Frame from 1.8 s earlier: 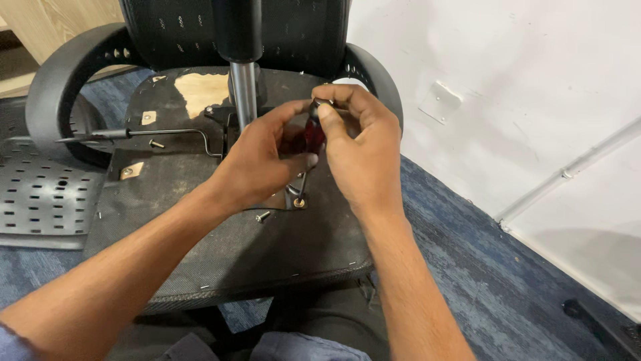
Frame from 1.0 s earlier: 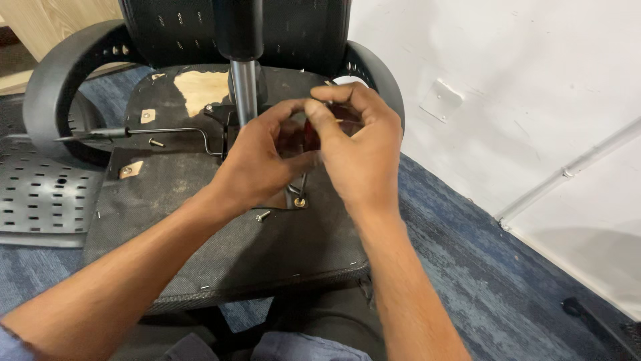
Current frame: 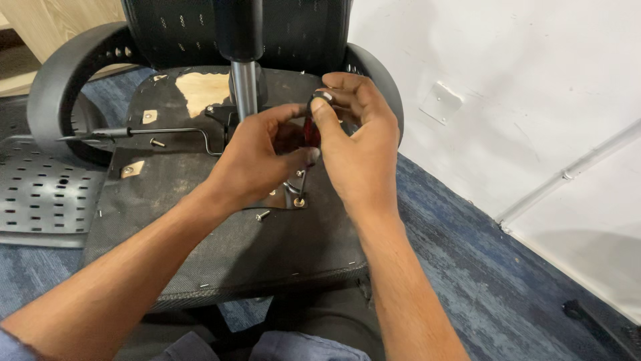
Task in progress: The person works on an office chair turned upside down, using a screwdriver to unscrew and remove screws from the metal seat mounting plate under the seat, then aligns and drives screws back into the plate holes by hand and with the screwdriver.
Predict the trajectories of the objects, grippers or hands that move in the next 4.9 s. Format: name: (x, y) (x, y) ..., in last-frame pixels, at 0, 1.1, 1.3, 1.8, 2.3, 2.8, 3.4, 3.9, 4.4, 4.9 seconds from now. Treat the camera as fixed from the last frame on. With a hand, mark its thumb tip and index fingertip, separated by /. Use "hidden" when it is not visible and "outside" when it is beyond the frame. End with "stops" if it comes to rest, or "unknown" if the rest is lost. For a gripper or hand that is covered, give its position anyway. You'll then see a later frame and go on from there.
left hand: (320, 157)/(322, 118) (319, 158)/(310, 130) (322, 157)/(324, 118) (319, 161)/(323, 97) (320, 159)/(326, 113) (318, 160)/(322, 105) (324, 156)/(316, 114) (324, 159)/(322, 114) (329, 153)/(323, 127) (323, 153)/(329, 122)
right hand: (317, 100)/(324, 85) (304, 105)/(310, 102) (320, 100)/(325, 79) (323, 100)/(327, 79) (320, 97)/(318, 84) (317, 106)/(314, 93) (307, 106)/(311, 100) (310, 101)/(313, 98) (322, 102)/(324, 81) (316, 103)/(321, 94)

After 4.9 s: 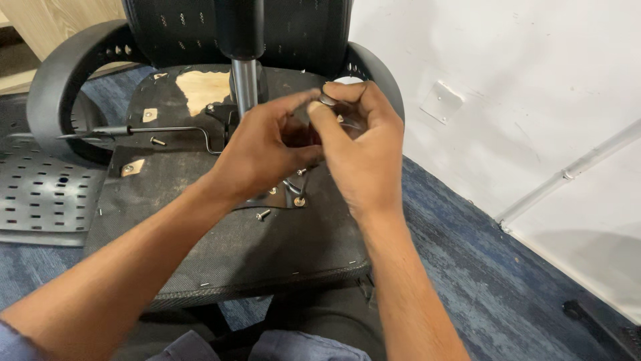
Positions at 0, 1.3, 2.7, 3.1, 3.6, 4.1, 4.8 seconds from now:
left hand: (323, 152)/(330, 121) (322, 160)/(324, 137) (328, 153)/(328, 125) (337, 160)/(335, 128) (332, 159)/(331, 124) (324, 153)/(320, 130) (326, 145)/(324, 113)
right hand: (317, 102)/(322, 92) (306, 112)/(322, 97) (308, 112)/(318, 100) (316, 111)/(332, 112) (308, 111)/(322, 111) (316, 111)/(326, 102) (320, 111)/(319, 100)

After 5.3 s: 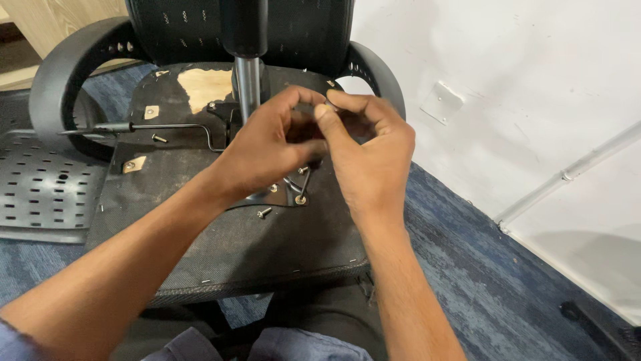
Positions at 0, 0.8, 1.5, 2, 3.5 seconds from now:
left hand: (330, 145)/(330, 116) (326, 146)/(330, 124) (328, 154)/(330, 128) (324, 158)/(329, 128) (324, 153)/(332, 113)
right hand: (322, 109)/(330, 100) (327, 106)/(331, 97) (320, 111)/(336, 112) (306, 110)/(326, 117) (317, 117)/(333, 114)

